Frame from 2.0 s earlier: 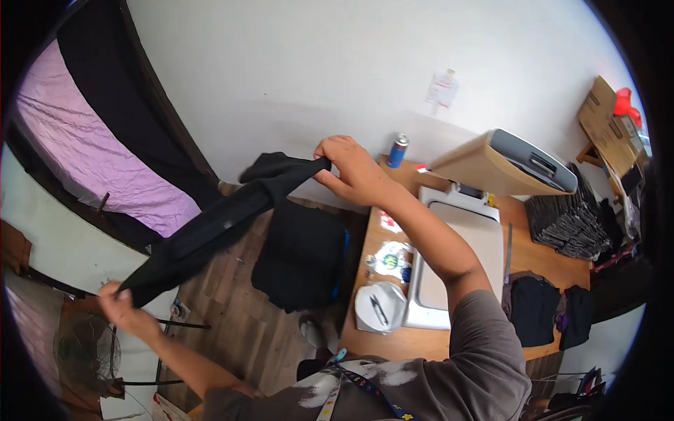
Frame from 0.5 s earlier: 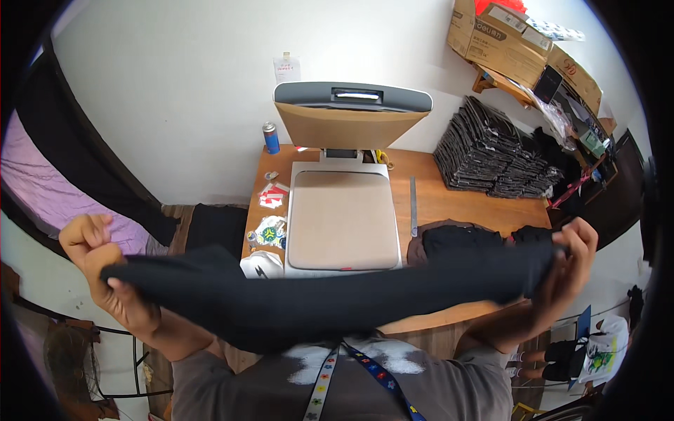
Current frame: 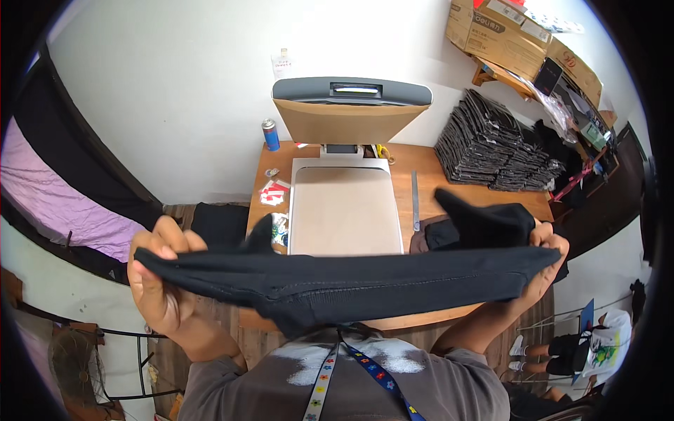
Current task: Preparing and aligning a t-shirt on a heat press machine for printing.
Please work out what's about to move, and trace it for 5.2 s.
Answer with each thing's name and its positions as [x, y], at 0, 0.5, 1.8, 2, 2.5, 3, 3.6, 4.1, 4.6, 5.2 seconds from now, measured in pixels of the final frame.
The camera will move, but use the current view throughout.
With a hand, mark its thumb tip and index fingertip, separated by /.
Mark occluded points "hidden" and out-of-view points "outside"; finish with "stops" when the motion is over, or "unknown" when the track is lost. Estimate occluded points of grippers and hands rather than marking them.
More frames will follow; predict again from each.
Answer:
black t-shirt: [342, 282] [335, 303] [351, 233] [355, 230] [354, 234] [356, 235] [352, 237] [353, 237] [351, 236] [352, 232]
left hand: [129, 263]/[166, 256] [138, 247]/[145, 224] [292, 171]/[284, 161] [329, 180]/[318, 167] [361, 203]/[346, 180] [368, 201]/[367, 182] [276, 201]/[265, 202] [287, 195]/[285, 193] [285, 180]/[284, 184] [292, 179]/[281, 171]
right hand: [543, 247]/[536, 247] [541, 263]/[542, 251] [394, 174]/[401, 172] [390, 178]/[397, 171] [367, 194]/[378, 172] [397, 187]/[411, 176] [408, 187]/[408, 191] [420, 192]/[430, 185] [387, 199]/[396, 184] [388, 199]/[397, 184]

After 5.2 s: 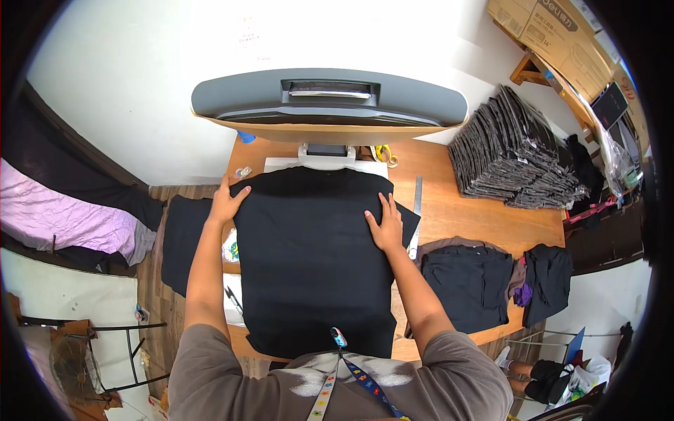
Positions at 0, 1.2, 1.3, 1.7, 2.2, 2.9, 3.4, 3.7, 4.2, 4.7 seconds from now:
small logo transfer: hidden hidden hidden hidden hidden hidden hidden hidden [248, 242] [232, 247]
left hand: [248, 187]/[238, 175] [237, 246]/[227, 243] [245, 247]/[234, 243] [239, 222]/[233, 221] [239, 225]/[236, 225] [235, 255]/[230, 246] [239, 250]/[239, 247] [256, 246]/[252, 240] [254, 244]/[248, 237] [242, 242]/[237, 237]
right hand: [368, 214]/[383, 195] [350, 236]/[368, 222] stops

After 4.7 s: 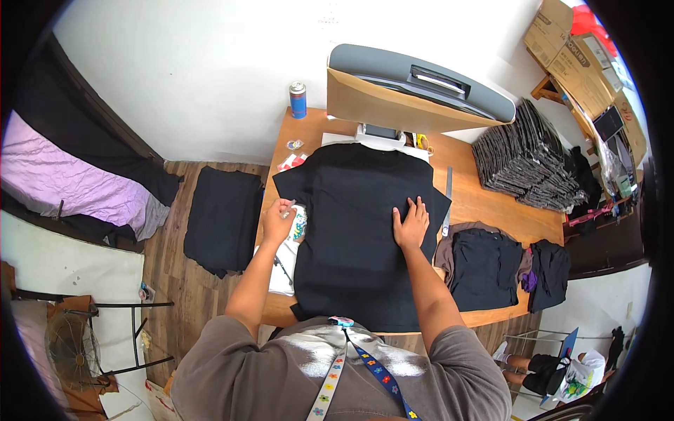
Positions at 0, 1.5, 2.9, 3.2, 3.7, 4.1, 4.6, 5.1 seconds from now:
small logo transfer: [286, 213] [405, 186] [410, 185] stops
steel ruler: [449, 196] [449, 196] [445, 198] [445, 199] [443, 198] [452, 212] [409, 208] [414, 201]
left hand: [296, 209]/[290, 204] [400, 212]/[401, 192] [403, 218]/[403, 190] [403, 218]/[403, 190] [404, 218]/[404, 190] [404, 218]/[404, 190] [394, 209]/[395, 188] [395, 207]/[398, 185]
right hand: [397, 210]/[412, 199] [406, 186]/[410, 189] [450, 206]/[454, 214] [446, 205]/[451, 212] [437, 205]/[442, 210] [449, 217]/[450, 224] [405, 217]/[409, 207] [410, 208]/[415, 199]

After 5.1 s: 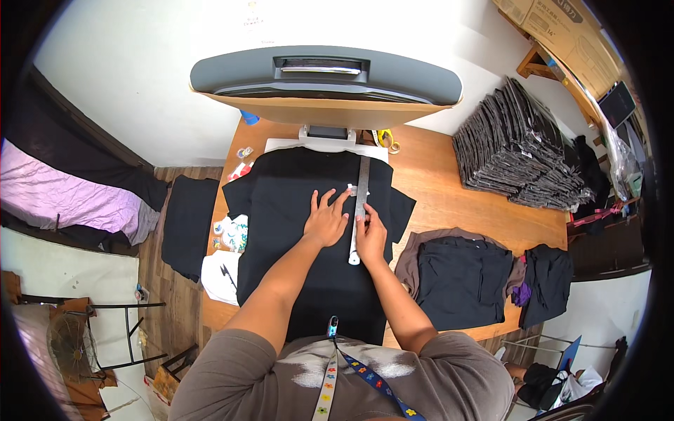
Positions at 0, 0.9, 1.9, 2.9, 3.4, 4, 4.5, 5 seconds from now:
right hand: [360, 217]/[367, 206] [357, 211]/[361, 198] [357, 216]/[361, 200] [359, 219]/[362, 202] [360, 213]/[370, 194] [366, 203]/[373, 190] [366, 172]/[367, 156] [365, 171]/[367, 155]

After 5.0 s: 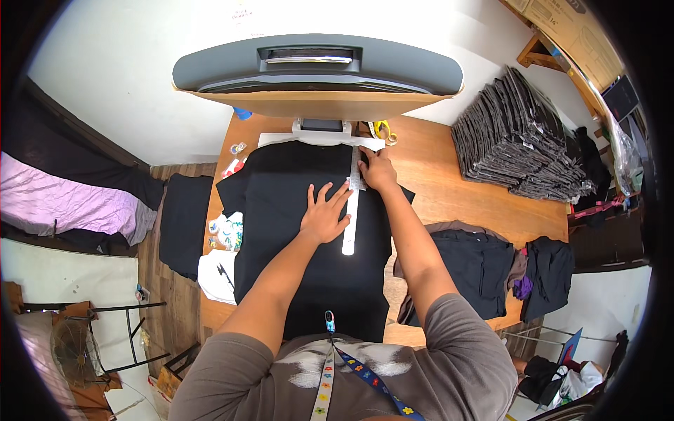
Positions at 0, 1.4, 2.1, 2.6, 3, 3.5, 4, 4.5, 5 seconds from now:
right hand: [361, 163]/[364, 147] [350, 257]/[354, 241] [344, 240]/[352, 231] [347, 232]/[353, 233] [362, 179]/[362, 163] [359, 186]/[358, 171] stops

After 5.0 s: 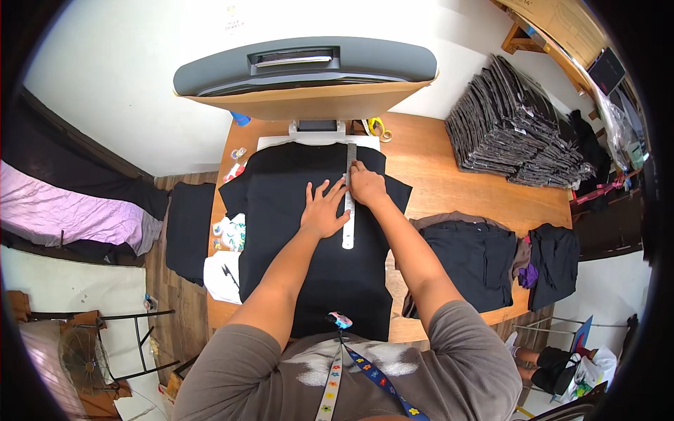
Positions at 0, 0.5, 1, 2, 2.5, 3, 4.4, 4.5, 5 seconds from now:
steel ruler: [350, 197] [350, 197] [350, 196] [381, 177] [357, 176] stops
right hand: [353, 184]/[355, 168] [355, 182]/[354, 166] [354, 203]/[364, 198] [387, 184]/[400, 179] [358, 185]/[362, 176] stops

